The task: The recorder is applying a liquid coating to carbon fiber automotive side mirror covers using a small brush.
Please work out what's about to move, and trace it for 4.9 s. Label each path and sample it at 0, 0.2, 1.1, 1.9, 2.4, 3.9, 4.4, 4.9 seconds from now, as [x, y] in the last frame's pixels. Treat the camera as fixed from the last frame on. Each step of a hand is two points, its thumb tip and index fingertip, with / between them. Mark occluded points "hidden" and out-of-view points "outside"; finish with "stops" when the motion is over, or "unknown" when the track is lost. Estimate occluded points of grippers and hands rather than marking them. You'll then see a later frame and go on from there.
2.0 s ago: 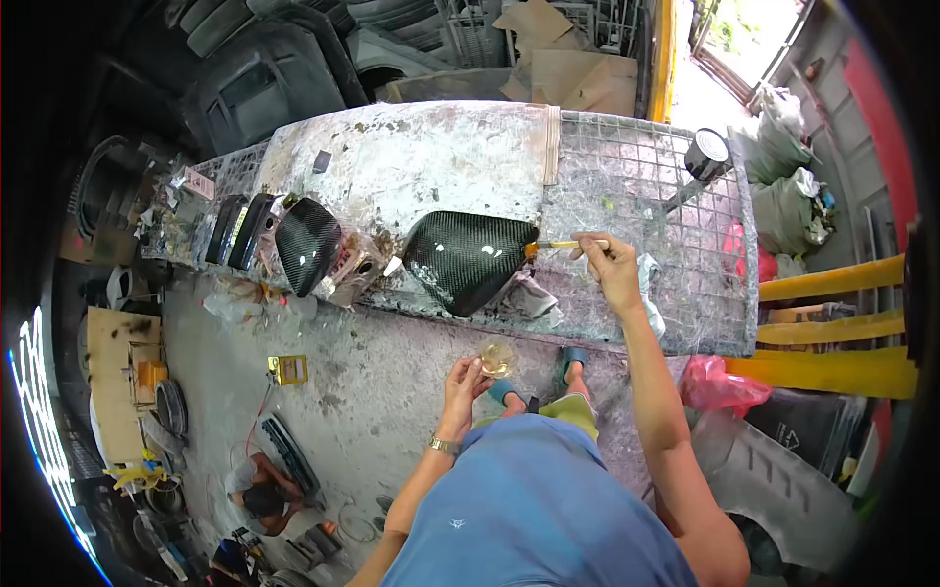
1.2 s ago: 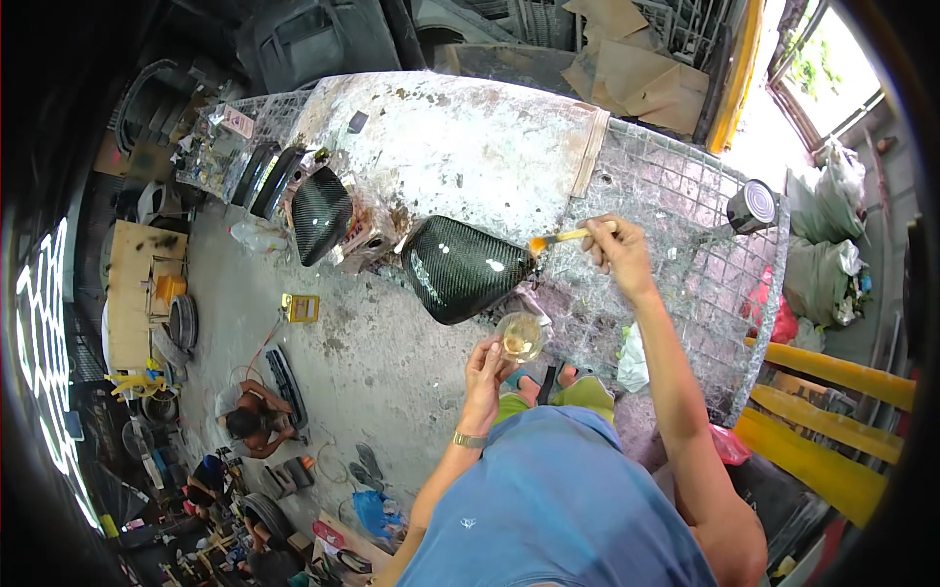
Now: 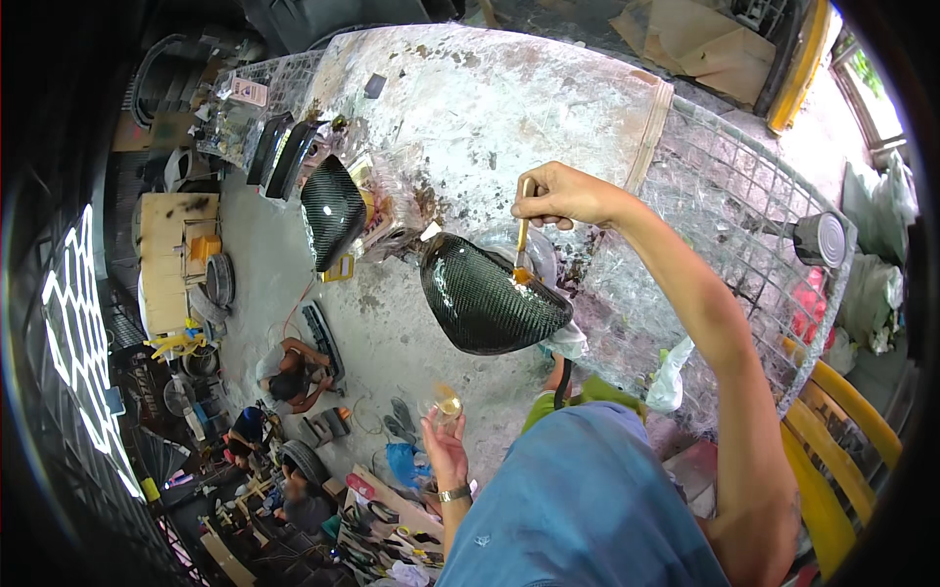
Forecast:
small paintbrush with orange bristles: [523, 233] [507, 208] [490, 205] [497, 231] [434, 205] [606, 236] [608, 303] [557, 389]
small clear plastic cup of resin: [445, 404] [451, 406] [453, 403] [453, 397] [447, 401] [462, 388] [478, 387] [529, 365]
left hand: [421, 421]/[437, 407] [427, 424]/[442, 410] [429, 421]/[445, 407] [429, 417]/[444, 405] [429, 418]/[444, 406] [433, 403]/[450, 392] [450, 398]/[466, 383] [502, 374]/[512, 357]
right hand: [515, 211]/[527, 217] [508, 189]/[514, 195] [483, 190]/[493, 199] [487, 217]/[500, 217] [421, 193]/[432, 188] [592, 240]/[589, 240] [620, 309]/[617, 307] [551, 397]/[556, 387]

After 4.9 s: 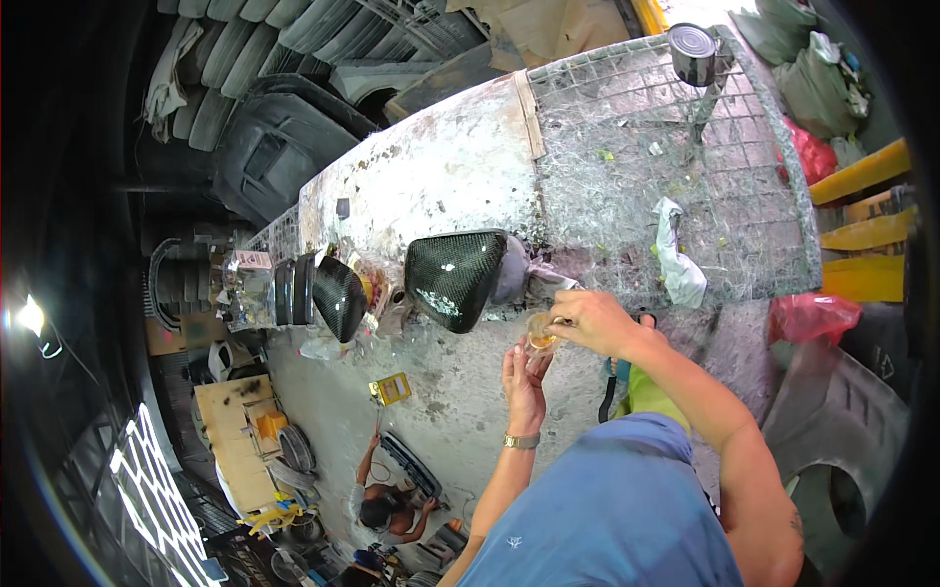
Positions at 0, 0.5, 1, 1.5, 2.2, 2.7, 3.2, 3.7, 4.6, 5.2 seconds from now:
small paintbrush with orange bristles: [558, 323] [538, 207] [528, 310] [545, 236] [530, 281] [512, 321] [525, 348] [532, 260] [525, 292] [504, 349]
small clear plastic cup of resin: [540, 333] [531, 349] [514, 372] [513, 388] [502, 389] [500, 389] [498, 377] [497, 365] [479, 347] [484, 354]
left hand: [515, 349]/[525, 337] [506, 366]/[518, 356] [493, 385]/[504, 377] [492, 398]/[505, 390] [483, 399]/[495, 392] [481, 400]/[493, 392] unknown
right hand: [555, 331]/[557, 323] [550, 195]/[544, 201] [532, 325]/[529, 306] [555, 249]/[552, 235] [536, 293]/[530, 276] [519, 339]/[518, 321] [525, 356]/[521, 348] [540, 274]/[537, 256] [537, 318]/[536, 299] [515, 367]/[509, 350]

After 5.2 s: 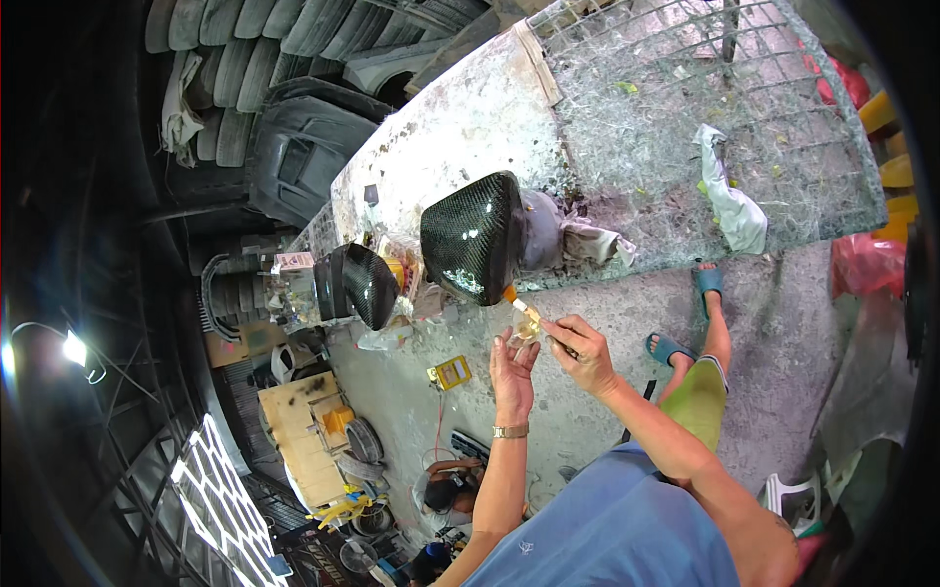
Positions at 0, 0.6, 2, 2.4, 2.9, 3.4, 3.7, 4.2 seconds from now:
small paintbrush with orange bristles: [540, 321] [541, 264] [553, 319] [568, 281] [546, 294] [550, 310] [557, 251] [553, 280]
small clear plastic cup of resin: [524, 329] hidden [533, 328] [541, 310] [537, 331] [531, 341] [535, 342] [543, 342]
right hand: [556, 341]/[546, 321] [559, 289]/[552, 265] [572, 333]/[561, 313] [576, 289]/[570, 282] [553, 314]/[546, 292] [561, 328]/[555, 310] [557, 258]/[548, 247] [564, 296]/[558, 277]

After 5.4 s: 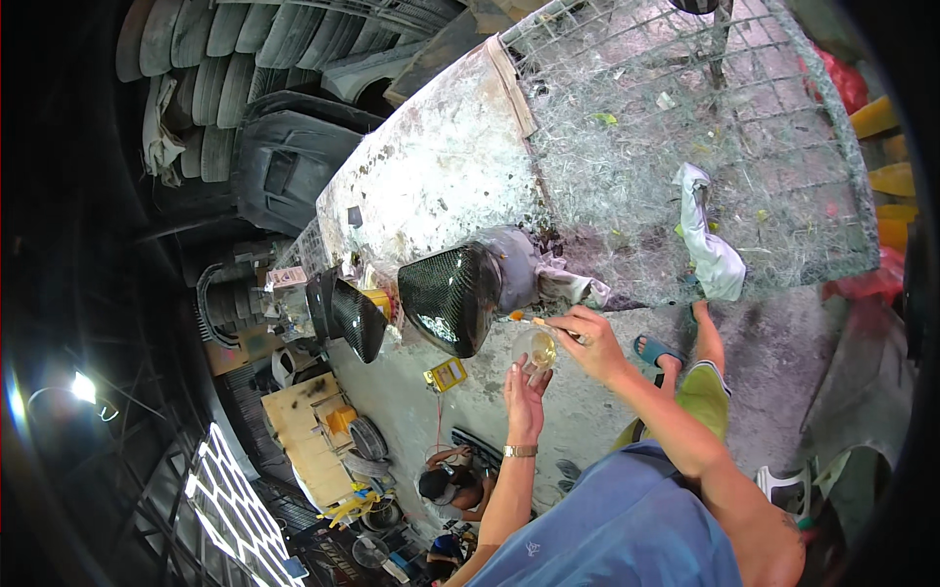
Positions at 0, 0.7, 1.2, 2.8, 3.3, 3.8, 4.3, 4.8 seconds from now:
small paintbrush with orange bristles: [549, 326] [529, 279] [531, 317] [518, 240] [531, 287] [509, 241] [527, 232] [498, 218]
small clear plastic cup of resin: [536, 349] [530, 343] [530, 354] [531, 359] [533, 361] [534, 363] [542, 367] [545, 375]
left hand: [513, 367]/[527, 355] [509, 360]/[521, 348] [508, 371]/[520, 360] [508, 374]/[521, 363] [512, 376]/[523, 366] [513, 381]/[526, 368] [520, 386]/[534, 373] [521, 396]/[536, 384]
right hand: [560, 333]/[551, 319] [531, 294]/[525, 286] [543, 326]/[539, 317] [532, 252]/[525, 242] [545, 292]/[543, 286] [519, 245]/[514, 234] [545, 226]/[541, 226] [499, 188]/[510, 199]

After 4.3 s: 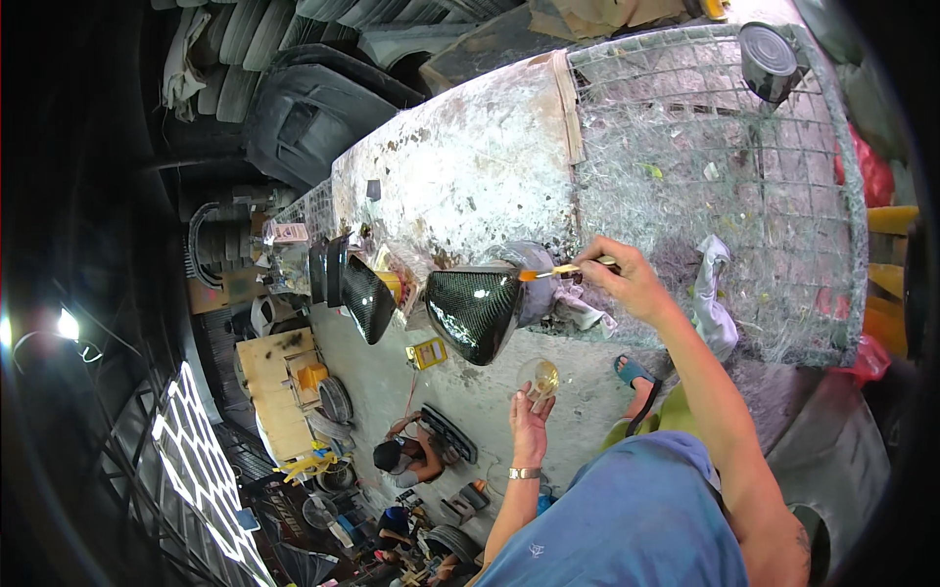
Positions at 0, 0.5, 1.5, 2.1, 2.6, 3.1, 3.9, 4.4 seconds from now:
small paintbrush with orange bristles: [566, 269] [542, 249] [458, 242] [492, 167] [586, 269] [534, 348] [541, 255] [536, 336]
small clear plastic cup of resin: [540, 379] [541, 386] [524, 424] [498, 383] [499, 371] [507, 405] [522, 420] [511, 419]
left hand: [519, 393]/[531, 382] [518, 402]/[530, 391] [506, 443]/[520, 432] [481, 399]/[492, 388] [483, 384]/[494, 374] [493, 419]/[501, 409] [504, 441]/[515, 423] [493, 436]/[503, 421]
right hand: [583, 268]/[579, 266] [549, 222]/[556, 234] [441, 237]/[455, 227] [493, 135]/[504, 145] [603, 286]/[603, 262] [549, 356]/[541, 344] [557, 258]/[552, 253] [547, 349]/[536, 333]

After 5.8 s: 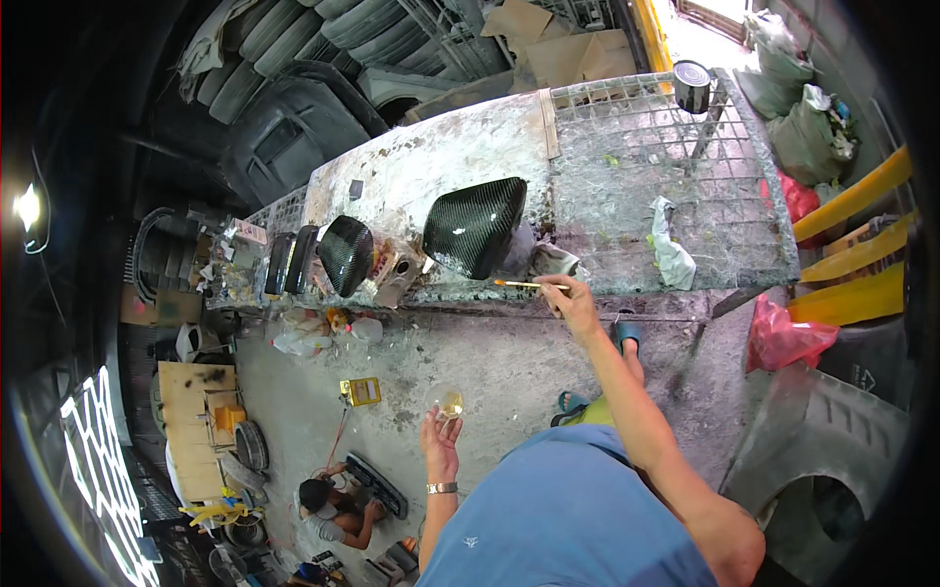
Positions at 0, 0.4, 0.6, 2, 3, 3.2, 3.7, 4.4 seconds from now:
small paintbrush with orange bristles: [530, 285] [540, 246] [527, 282] [531, 266] [537, 258] [558, 202] [531, 261] [591, 197]
small clear plastic cup of resin: [448, 402] [448, 391] [448, 383] [461, 374] [471, 372] [474, 366] [479, 357] [488, 347]
left hand: [428, 416]/[438, 407] [427, 401]/[439, 397] [426, 391]/[436, 389] [440, 377]/[447, 378] [450, 374]/[457, 376] [454, 369]/[461, 372] [460, 356]/[466, 362] [468, 362]/[476, 360]
right hand: [546, 283]/[538, 278] [551, 258]/[547, 250] [535, 291]/[532, 281] [537, 281]/[536, 265] [544, 269]/[538, 256] [568, 220]/[564, 210] [539, 271]/[533, 262] [605, 200]/[596, 191]

